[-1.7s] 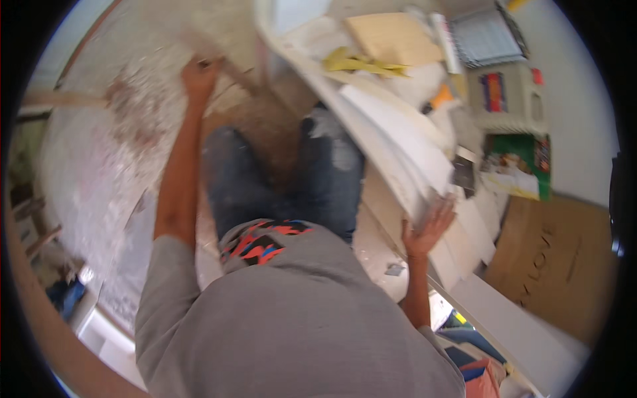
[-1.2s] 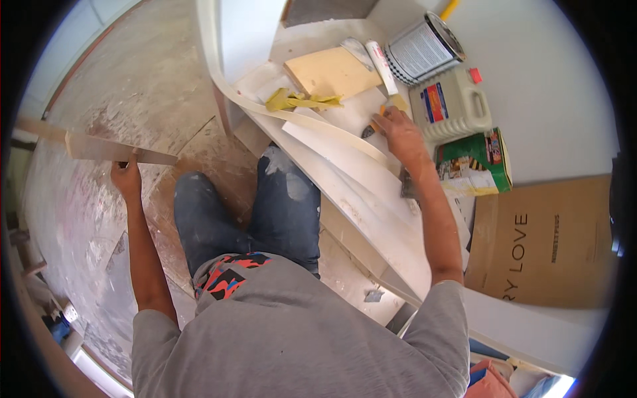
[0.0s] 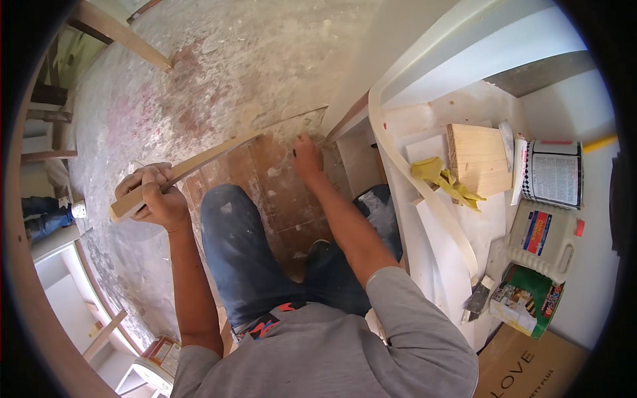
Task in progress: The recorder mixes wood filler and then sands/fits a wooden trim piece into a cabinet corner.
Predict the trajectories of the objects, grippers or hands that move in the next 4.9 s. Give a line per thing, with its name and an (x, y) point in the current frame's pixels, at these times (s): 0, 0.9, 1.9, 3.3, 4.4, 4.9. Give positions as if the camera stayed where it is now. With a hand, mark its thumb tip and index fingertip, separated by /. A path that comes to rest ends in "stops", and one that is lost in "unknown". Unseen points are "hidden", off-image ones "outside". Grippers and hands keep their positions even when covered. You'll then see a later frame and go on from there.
wooden trim board: (186, 167) (196, 158) (183, 164) (196, 166) (349, 81) (361, 87)
orange-handled paintbrush: (307, 142) (326, 133) (314, 148) (309, 172) (312, 199) (312, 199)
left hand: (149, 173)/(140, 176) (148, 171)/(138, 173) (141, 174)/(132, 174) (163, 168)/(155, 167) (368, 61)/(358, 26) (369, 94)/(356, 50)
right hand: (298, 154)/(297, 147) (310, 142)/(310, 141) (298, 150)/(301, 149) (299, 172)/(304, 170) (360, 242)/(367, 228) (362, 240)/(367, 227)

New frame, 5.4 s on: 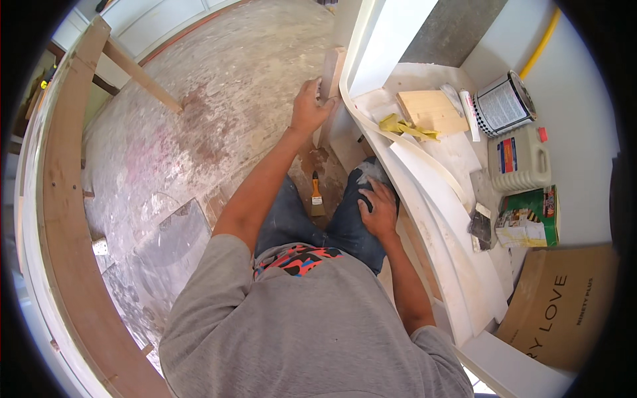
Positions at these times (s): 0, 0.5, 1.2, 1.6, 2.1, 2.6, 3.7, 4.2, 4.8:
wooden trim board: (329, 90) (332, 91) (330, 88) (333, 86) (304, 103) (289, 98) (346, 104) (353, 109) (342, 99)

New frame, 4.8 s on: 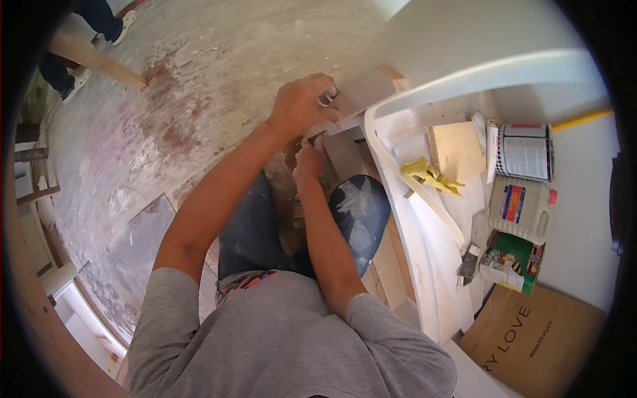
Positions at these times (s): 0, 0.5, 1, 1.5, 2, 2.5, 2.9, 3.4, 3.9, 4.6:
wooden trim board: (353, 98) (355, 89) (348, 94) (347, 94) (346, 95) (346, 97) (352, 116) (352, 112) (346, 106) (357, 101)
left hand: (343, 119)/(335, 96) (340, 112)/(336, 94) (336, 111)/(333, 95) (337, 111)/(332, 95) (334, 107)/(332, 94) (343, 114)/(340, 91) (345, 116)/(344, 91) (377, 108)/(365, 63) (317, 130)/(312, 105) (337, 130)/(325, 108)
right hand: (310, 142)/(325, 133) (313, 132)/(330, 118) (317, 130)/(338, 115) (318, 144)/(348, 118) (321, 151)/(353, 123) (371, 131)/(449, 128) (380, 76)/(499, 83) (381, 81)/(497, 83) (382, 80)/(498, 83) (385, 80)/(503, 87)

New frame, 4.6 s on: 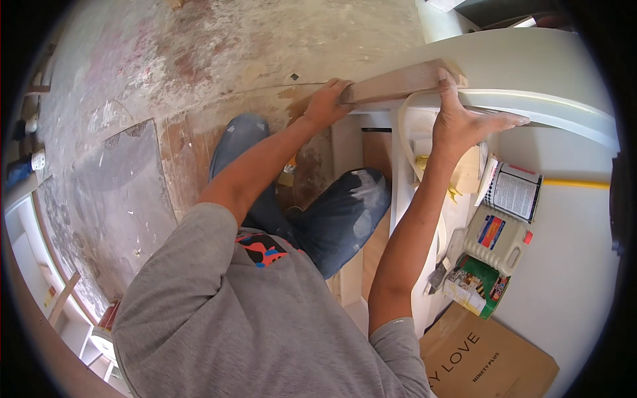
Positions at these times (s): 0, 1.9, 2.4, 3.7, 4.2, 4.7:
left hand: (355, 106)/(352, 83) (396, 97)/(389, 70) (329, 102)/(329, 76) (319, 111)/(322, 97) stops
right hand: (437, 73)/(523, 118) (436, 73)/(520, 117) (436, 71)/(521, 115) (428, 77)/(512, 106) (431, 77)/(514, 108) (432, 81)/(517, 116)

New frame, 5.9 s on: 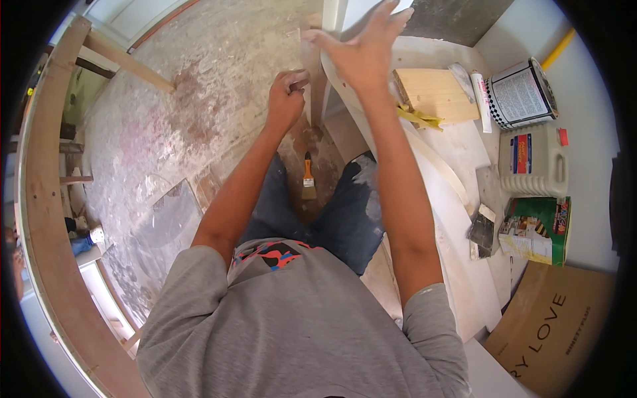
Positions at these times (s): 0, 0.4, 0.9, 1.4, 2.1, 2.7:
wooden trim board: (315, 72) (316, 67) (328, 64) (333, 60) (326, 60) (314, 72)
left hand: (296, 89)/(307, 74) (306, 80)/(309, 74) (313, 76)/(303, 61) (315, 77)/(305, 63) (308, 76)/(304, 71) (305, 75)/(303, 67)
right hand: (319, 34)/outside (392, 128)/(413, 93) (398, 209)/(428, 172) unknown

